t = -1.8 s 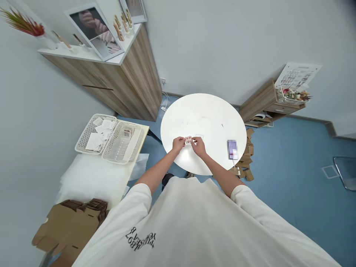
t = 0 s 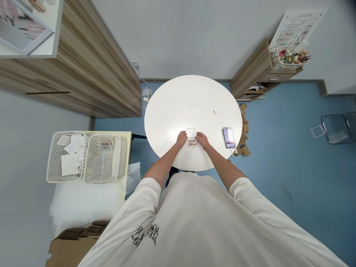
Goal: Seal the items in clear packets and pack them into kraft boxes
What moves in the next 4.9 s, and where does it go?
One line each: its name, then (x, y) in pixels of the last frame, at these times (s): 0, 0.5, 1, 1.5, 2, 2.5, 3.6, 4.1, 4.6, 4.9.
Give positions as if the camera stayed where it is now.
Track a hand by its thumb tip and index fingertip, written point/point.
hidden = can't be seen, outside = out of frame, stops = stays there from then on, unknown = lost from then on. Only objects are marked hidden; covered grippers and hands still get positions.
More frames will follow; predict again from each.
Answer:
clear plastic hinged case: (192, 138) (190, 138) (189, 141) (189, 141) (188, 141) (173, 138) (169, 138) stops
left hand: (188, 138)/(186, 132) (185, 140)/(187, 133) (184, 148)/(187, 142) (185, 157)/(189, 149) (183, 158)/(187, 150) (169, 155)/(172, 147) (170, 170)/(173, 159) (163, 187)/(161, 176) (130, 206)/(127, 195) (107, 217)/(106, 207)
right hand: (196, 137)/(196, 132) (199, 131)/(195, 132) (195, 145)/(193, 141) (195, 154)/(193, 144) (192, 155)/(191, 145) (177, 153)/(176, 142) (181, 167)/(179, 155) (180, 178)/(178, 168) (149, 194)/(148, 186) (126, 209)/(125, 201)

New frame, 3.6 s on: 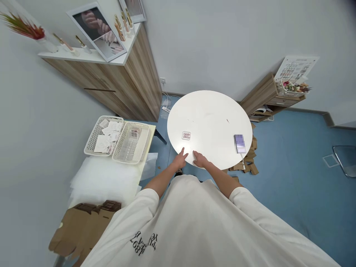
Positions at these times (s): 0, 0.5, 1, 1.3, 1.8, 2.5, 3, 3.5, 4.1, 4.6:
thin white foam wrapping sheet: hidden hidden hidden hidden hidden hidden hidden (104, 203) (110, 200) (127, 191)
left hand: (185, 163)/(188, 154) (177, 175)/(176, 166) (146, 188)/(145, 177) (123, 195)/(124, 185) (120, 192)/(117, 181) (123, 194)/(124, 187) (123, 186)/(125, 183) (112, 189)/(115, 187) (112, 193)/(115, 187) (122, 189)/(126, 183)
right hand: (195, 162)/(193, 151) (193, 171)/(191, 163) (165, 180)/(164, 173) (142, 190)/(141, 183) (135, 193)/(136, 187) (131, 194)/(131, 188) (138, 192)/(139, 186) (128, 189)/(130, 187) (132, 185)/(132, 184) (150, 176)/(149, 177)

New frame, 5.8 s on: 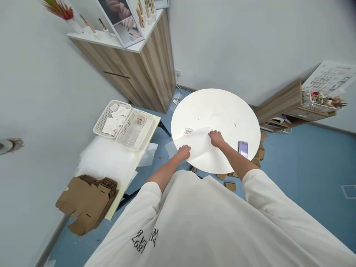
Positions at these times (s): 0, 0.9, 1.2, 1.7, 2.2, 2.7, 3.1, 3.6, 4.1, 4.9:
small card of press-on nails: (189, 132) hidden hidden hidden hidden (191, 133) (204, 144) hidden hidden hidden
clear plastic hinged case: (189, 132) (189, 132) (189, 132) (189, 132) (189, 132) (191, 132) (203, 143) stops
thin white foam wrapping sheet: (195, 143) (203, 135) (202, 133) (205, 135) stops
left hand: (188, 153)/(191, 150) (197, 144)/(200, 141) (191, 144)/(195, 143) (194, 150)/(198, 148) (190, 139)/(194, 137) (188, 135)/(192, 132) (201, 147)/(205, 142) (201, 147)/(206, 143) (198, 146)/(199, 144) (199, 146)/(204, 143)
right hand: (212, 140)/(208, 135) (204, 152)/(201, 145) (206, 151)/(204, 143) (211, 142)/(212, 135) (205, 152)/(204, 147) (205, 157)/(204, 152) (206, 157)/(204, 153) (207, 156)/(204, 154) (206, 150)/(207, 149) (210, 146)/(209, 147)

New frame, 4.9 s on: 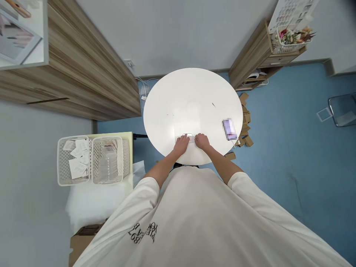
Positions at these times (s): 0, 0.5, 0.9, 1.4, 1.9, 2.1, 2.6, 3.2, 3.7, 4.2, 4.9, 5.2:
thin white foam wrapping sheet: (188, 130) (187, 131) (185, 141) (185, 136) (186, 138) (186, 138) (186, 143) (185, 137) (190, 135) (185, 134) (183, 132) (179, 134)
left hand: (185, 144)/(189, 139) (186, 145)/(188, 139) (186, 154)/(187, 148) (184, 143)/(185, 140) (182, 147)/(186, 136) (183, 146)/(186, 136) (184, 152)/(186, 142) (182, 141)/(185, 138) (183, 142)/(184, 133) (182, 149)/(186, 140) (181, 150)/(186, 141) (179, 150)/(185, 141)
right hand: (196, 139)/(196, 140) (196, 146)/(191, 142) (193, 152)/(190, 151) (190, 142)/(188, 140) (190, 138)/(189, 137) (190, 140)/(189, 136) (190, 152)/(186, 144) (190, 142)/(189, 136) (198, 143)/(201, 137) (192, 138)/(198, 136) (191, 140)/(191, 135) (188, 140)/(186, 136)

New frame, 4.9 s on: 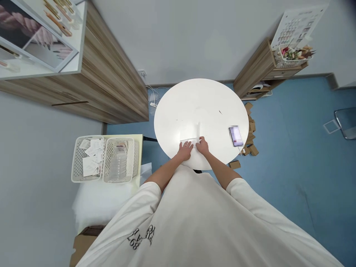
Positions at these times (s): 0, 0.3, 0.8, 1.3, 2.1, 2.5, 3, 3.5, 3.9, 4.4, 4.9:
thin white foam wrapping sheet: (191, 136) (189, 138) (187, 140) (189, 137) (192, 136) (192, 137) (192, 142) (191, 139) (191, 138) (187, 137) (169, 136)
left hand: (188, 154)/(194, 145) (186, 154)/(192, 146) (184, 146)/(178, 144) (188, 145)/(187, 144) (189, 147)/(193, 144) (189, 150)/(194, 141) (191, 155)/(192, 147) (188, 146)/(186, 140) (189, 153)/(192, 142) (184, 151)/(187, 141) (167, 150)/(169, 138)
right hand: (198, 144)/(199, 139) (196, 144)/(194, 140) (193, 145)/(193, 139) (193, 145)/(192, 139) (198, 150)/(193, 142) (198, 151)/(193, 142) (198, 154)/(194, 149) (194, 142)/(193, 140) (195, 140)/(195, 137) (190, 143)/(190, 137) (172, 143)/(170, 136)

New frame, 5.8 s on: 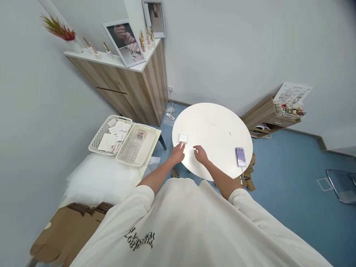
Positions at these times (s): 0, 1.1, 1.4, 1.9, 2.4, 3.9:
flat kraft box blank: (62, 236) (62, 236) (62, 236) (76, 238) (78, 237) (89, 196)
left hand: (184, 154)/(185, 144) (163, 199)/(161, 188) (123, 226)/(123, 214) (93, 263)/(87, 255) outside/(88, 260) (77, 260)/(84, 238)
right hand: (196, 151)/(193, 148) (176, 186)/(173, 182) (136, 206)/(132, 204) (102, 242)/(96, 238) (97, 238)/(101, 233) (120, 204)/(107, 198)

